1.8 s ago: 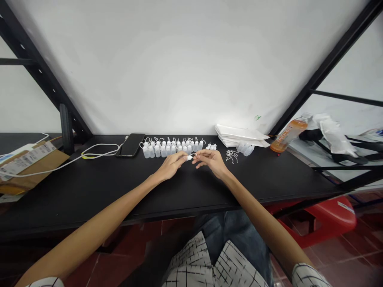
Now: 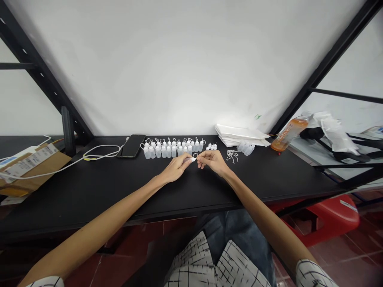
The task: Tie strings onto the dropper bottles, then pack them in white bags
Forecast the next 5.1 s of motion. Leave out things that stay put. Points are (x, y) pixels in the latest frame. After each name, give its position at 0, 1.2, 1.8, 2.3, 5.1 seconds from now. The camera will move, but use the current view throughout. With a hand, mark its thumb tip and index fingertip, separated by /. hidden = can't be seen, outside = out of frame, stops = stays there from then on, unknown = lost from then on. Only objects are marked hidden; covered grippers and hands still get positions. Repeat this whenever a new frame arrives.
small dropper bottle with white cap and string: (191, 159) (194, 149) stops
left hand: (192, 160)/(193, 162) (192, 161)/(196, 162) (188, 164)/(191, 166) (188, 165)/(190, 167) (189, 180)/(207, 168)
right hand: (196, 159)/(198, 160) (197, 143)/(194, 144) (235, 139)/(233, 135) (249, 146)/(250, 146) (237, 144)/(240, 147)

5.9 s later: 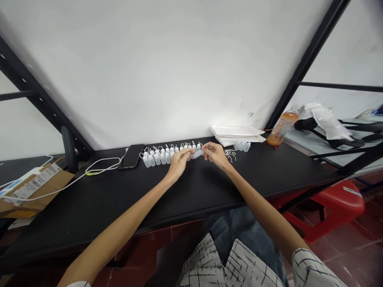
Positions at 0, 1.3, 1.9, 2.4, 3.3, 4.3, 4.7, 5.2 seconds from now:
small translucent uncapped dropper bottle: (197, 154) (191, 163) stops
short white string: hidden hidden (210, 152) (200, 155) (199, 159) stops
left hand: (191, 151)/(196, 150) (194, 163)/(195, 162) (195, 164)/(196, 161) (195, 163)/(196, 159) (197, 164)/(196, 153) (193, 168)/(196, 159) (196, 159)/(195, 162) (195, 164)/(196, 163)
right hand: (202, 149)/(202, 151) (229, 152)/(227, 149) (212, 153)/(211, 154) (199, 155)/(202, 155) (197, 162)/(197, 158) (196, 164)/(194, 163) (198, 161)/(196, 158) (197, 162)/(196, 162)

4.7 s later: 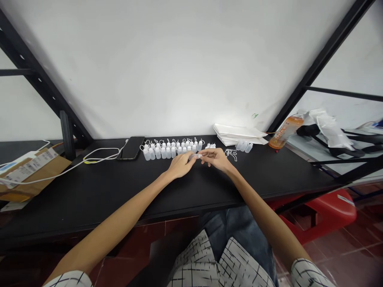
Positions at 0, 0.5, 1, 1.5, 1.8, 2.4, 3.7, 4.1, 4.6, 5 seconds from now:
left hand: (198, 156)/(196, 158) (196, 161)/(197, 160) (195, 164)/(197, 162) (197, 162)/(199, 163) (197, 163)/(199, 163) (198, 160)/(198, 154) (195, 161)/(200, 157) (194, 160)/(199, 157) (198, 162)/(197, 165) (199, 163)/(197, 167)

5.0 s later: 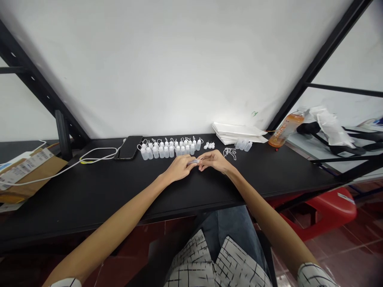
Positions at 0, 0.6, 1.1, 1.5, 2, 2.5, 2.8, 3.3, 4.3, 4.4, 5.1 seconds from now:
left hand: (197, 163)/(195, 167) (194, 162)/(196, 161) (193, 162)/(198, 159) (195, 160)/(199, 153) (195, 159)/(199, 155) (193, 160)/(199, 157) (192, 161)/(198, 157) (195, 161)/(198, 163) (197, 161)/(198, 167) stops
right hand: (199, 163)/(196, 162) (198, 161)/(198, 160) (199, 161)/(199, 160) (200, 158)/(198, 155) (200, 155)/(199, 155) (198, 160)/(197, 158) (198, 161)/(196, 159) (198, 162)/(197, 159) (199, 165)/(198, 162) stops

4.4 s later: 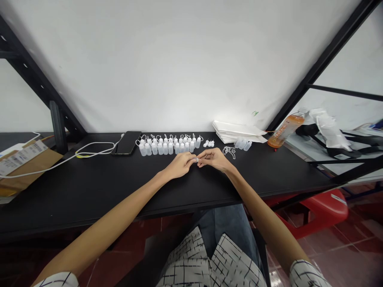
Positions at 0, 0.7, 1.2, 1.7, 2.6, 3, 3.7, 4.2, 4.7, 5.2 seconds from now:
small translucent uncapped dropper bottle: (194, 160) (194, 160) (194, 162) (193, 157) (192, 159) (193, 160) (193, 161) (193, 159) (193, 157) (193, 153)
left hand: (196, 159)/(195, 165) (196, 156)/(195, 164) (195, 157)/(194, 166) (195, 149)/(195, 158) (192, 150)/(194, 158) (193, 151)/(194, 161) (193, 157)/(195, 160) (194, 152)/(195, 160) (194, 151)/(190, 164) (195, 154)/(197, 150)
right hand: (198, 162)/(197, 160) (197, 163)/(195, 160) (198, 164)/(195, 161) (198, 159)/(194, 157) (195, 161)/(193, 161) (196, 161)/(193, 160) (198, 161)/(194, 160) (198, 161)/(193, 158) (197, 155)/(198, 155) (198, 153)/(197, 154)

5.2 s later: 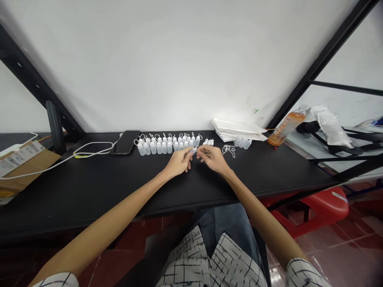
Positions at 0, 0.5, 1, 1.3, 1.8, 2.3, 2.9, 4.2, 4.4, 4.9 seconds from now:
right hand: (197, 152)/(196, 153) (196, 155)/(197, 156) (200, 150)/(199, 150) (197, 155)/(196, 156) (196, 158)/(198, 156) (198, 157)/(199, 156) (198, 154)/(197, 154) (199, 156)/(197, 153) (200, 154)/(198, 152) (217, 137)/(213, 140)

